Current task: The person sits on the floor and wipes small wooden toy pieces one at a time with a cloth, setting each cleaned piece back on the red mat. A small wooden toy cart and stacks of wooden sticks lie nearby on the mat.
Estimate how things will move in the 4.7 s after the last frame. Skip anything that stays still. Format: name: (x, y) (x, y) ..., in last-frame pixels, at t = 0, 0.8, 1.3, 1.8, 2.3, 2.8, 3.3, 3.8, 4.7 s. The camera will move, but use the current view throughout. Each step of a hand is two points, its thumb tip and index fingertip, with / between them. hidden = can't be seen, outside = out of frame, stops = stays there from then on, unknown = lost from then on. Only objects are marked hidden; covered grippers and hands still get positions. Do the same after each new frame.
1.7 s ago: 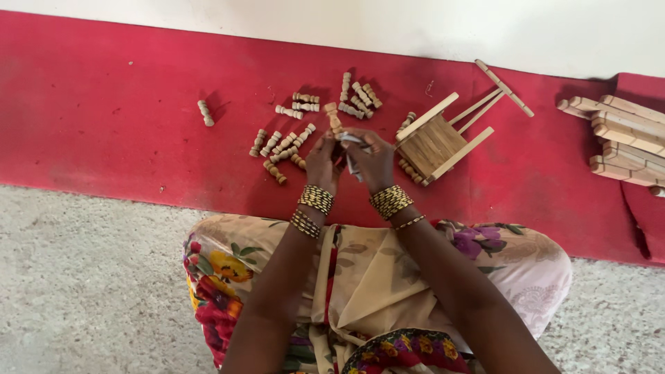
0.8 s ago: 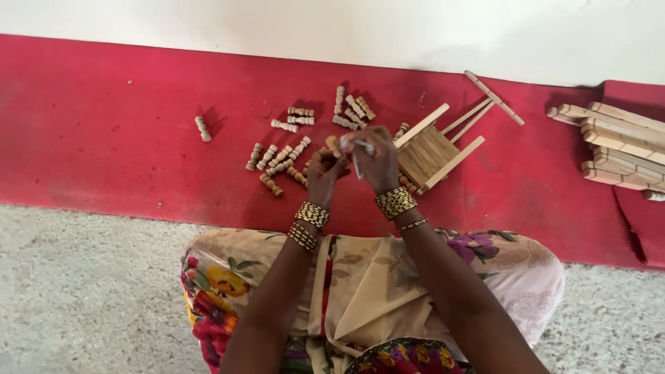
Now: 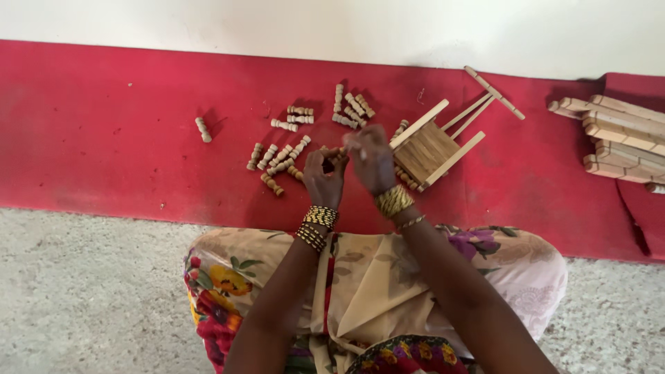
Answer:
small grey-white cloth: (354, 146) (345, 146) (348, 161) (358, 161) (360, 160) (362, 158) (365, 157) (343, 159) (343, 155)
small turned wooden spindle: (337, 156) (340, 155) (341, 146) (346, 150) (342, 91) stops
small turned wooden spindle: hidden hidden hidden (313, 172) (313, 172) (313, 173) (340, 162) (341, 151) (344, 146)
small turned wooden spindle: hidden (318, 156) (318, 156) (318, 156) (313, 162) (339, 152) (323, 160) (325, 143) (325, 143)
left hand: (344, 157)/(336, 154) (338, 156)/(341, 154) (329, 155)/(338, 159) (342, 157)/(347, 155) (307, 163)/(312, 158) (330, 162)/(332, 158) (340, 154)/(348, 153) (340, 160)/(346, 153) (336, 153)/(344, 146)
right hand: (351, 142)/(349, 138) (344, 146)/(337, 145) (338, 155)/(336, 149) (344, 147)/(348, 144) (314, 155)/(308, 142) (335, 154)/(344, 149) (356, 152)/(360, 143) (340, 158)/(340, 146) (344, 156)/(341, 147)

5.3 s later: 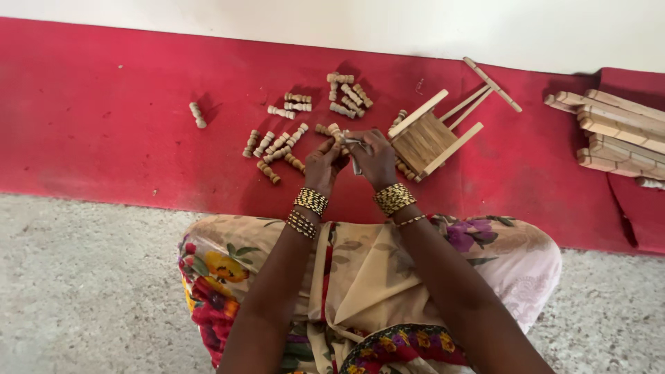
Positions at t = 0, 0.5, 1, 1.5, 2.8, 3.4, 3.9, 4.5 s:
small grey-white cloth: (353, 149) (344, 148) (336, 144) (342, 154) (341, 144) (347, 136) (348, 137) (339, 149)
small turned wooden spindle: (339, 138) (340, 140) (331, 137) (329, 133) (335, 139) (345, 152) (345, 149) (338, 139)
right hand: (350, 143)/(348, 134) (343, 148)/(339, 140) (337, 149)/(337, 140) (339, 146)/(340, 140) (341, 144)/(340, 137) (345, 135)/(345, 128) (348, 134)/(348, 126) (342, 149)/(339, 143)

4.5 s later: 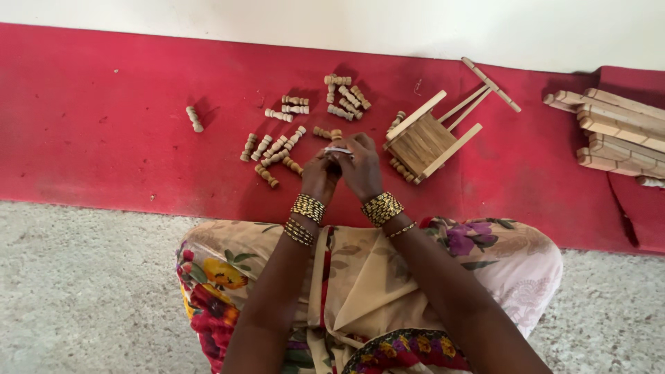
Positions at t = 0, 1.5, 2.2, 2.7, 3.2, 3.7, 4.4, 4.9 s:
small grey-white cloth: (338, 152) (357, 149) (354, 145) (354, 144) (351, 145) (351, 150) (336, 151) (344, 140)
small turned wooden spindle: (337, 141) (345, 144) (344, 139) (342, 143) (340, 144) (321, 138) (332, 137) (336, 153)
left hand: (331, 151)/(339, 144) (338, 148)/(343, 143) (343, 151)/(350, 141) (342, 156)/(343, 136) (331, 148)/(337, 139) (320, 142)/(329, 141) (320, 141)/(331, 142) (326, 145)/(338, 145)
right hand: (341, 151)/(337, 145) (354, 135)/(347, 138) (349, 138)/(353, 130) (347, 140)/(351, 135) (344, 139)/(345, 131) (348, 135)/(349, 128) (334, 152)/(332, 139) (343, 141)/(342, 128)

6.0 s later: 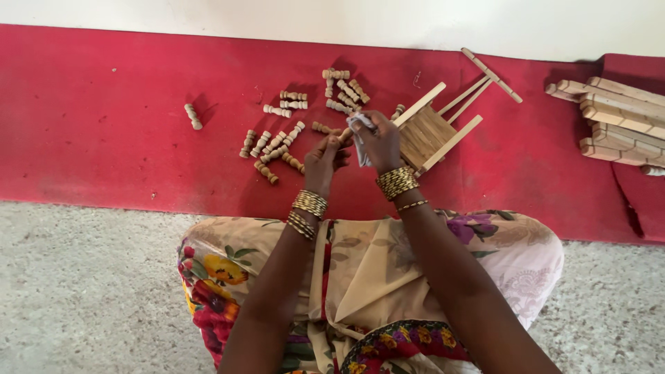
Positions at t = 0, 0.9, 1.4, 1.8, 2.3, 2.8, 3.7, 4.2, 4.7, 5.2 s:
small grey-white cloth: (361, 134) (346, 135) (360, 137) (356, 140) (352, 154) (352, 147) (351, 134) (347, 140) (340, 147) (342, 148)
small turned wooden spindle: (345, 136) (340, 146) (346, 140) (343, 142) (339, 151) (346, 95) stops
small turned wooden spindle: (323, 129) (323, 129) (323, 129) (323, 129) (323, 129) (323, 129) (344, 143) (341, 139) (334, 141) (331, 140)
left hand: (334, 139)/(341, 131) (341, 147)/(335, 135) (340, 145)/(344, 139) (338, 143)/(348, 137) (340, 147)/(338, 139) (325, 147)/(322, 137) (342, 150)/(351, 147) (340, 150)/(349, 146) (334, 146)/(343, 142) (327, 145)/(337, 144)
right hand: (355, 125)/(357, 118) (344, 131)/(342, 131) (357, 122)/(353, 121) (351, 129)/(349, 127) (345, 137)/(345, 136) (325, 126)/(324, 114) (343, 130)/(355, 123) (344, 141)/(344, 134) (341, 143)/(338, 138) (337, 147)/(333, 143)

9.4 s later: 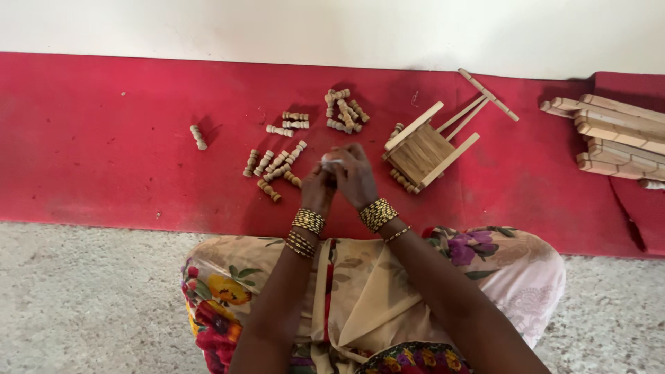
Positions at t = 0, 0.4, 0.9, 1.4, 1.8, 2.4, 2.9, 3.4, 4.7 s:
small grey-white cloth: (331, 162) (332, 162) (335, 160) (339, 156) (342, 155) (347, 163) (358, 162) (348, 169) (344, 147)
small turned wooden spindle: (335, 154) (332, 154) (331, 155) (336, 161) (341, 170) (335, 164) (335, 147) (321, 150) (341, 163)
left hand: (327, 165)/(333, 158) (326, 163)/(332, 158) (323, 165)/(332, 162) (333, 165)/(341, 159) (331, 160)/(341, 159) (331, 158)/(337, 167) (337, 157)/(324, 143) (320, 158)/(330, 158) (339, 167)/(339, 164)
right hand: (333, 161)/(331, 155) (336, 163)/(332, 155) (335, 157)/(332, 149) (341, 155)/(339, 148) (347, 151)/(345, 144) (338, 159)/(338, 145) (354, 140)/(350, 142) (342, 156)/(341, 152) (349, 147)/(342, 141)

